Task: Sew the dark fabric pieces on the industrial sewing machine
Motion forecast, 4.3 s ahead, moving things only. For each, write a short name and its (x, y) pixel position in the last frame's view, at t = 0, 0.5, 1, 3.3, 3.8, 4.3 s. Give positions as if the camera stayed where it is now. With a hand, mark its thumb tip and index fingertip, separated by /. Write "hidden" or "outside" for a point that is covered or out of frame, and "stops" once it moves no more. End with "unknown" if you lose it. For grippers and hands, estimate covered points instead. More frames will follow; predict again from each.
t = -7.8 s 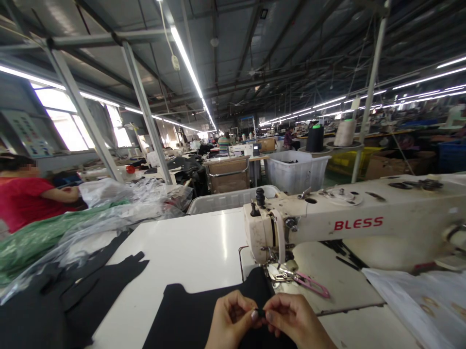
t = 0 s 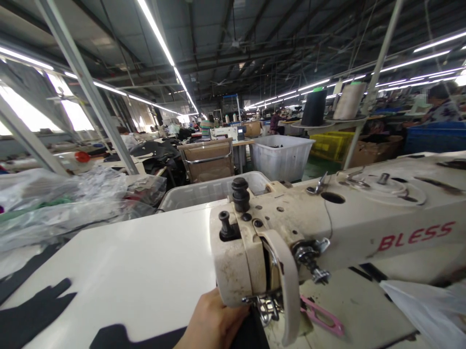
dark fabric panel: (171, 341) outside hidden hidden hidden hidden
left hand: (247, 306)/(250, 323) (210, 335)/(217, 344) outside outside/(251, 312) outside/(253, 311) outside/(258, 323)

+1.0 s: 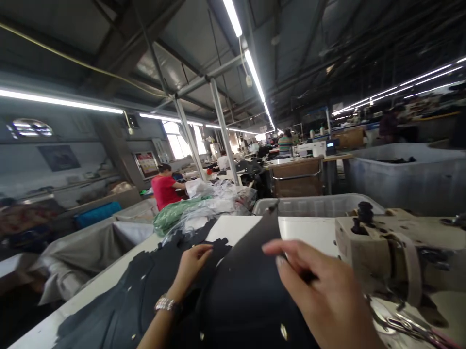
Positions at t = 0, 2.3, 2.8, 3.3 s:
dark fabric panel: hidden (294, 308) (299, 314) (303, 312)
left hand: (212, 252)/(215, 249) outside/(371, 316) outside/(373, 315) outside/(381, 324)

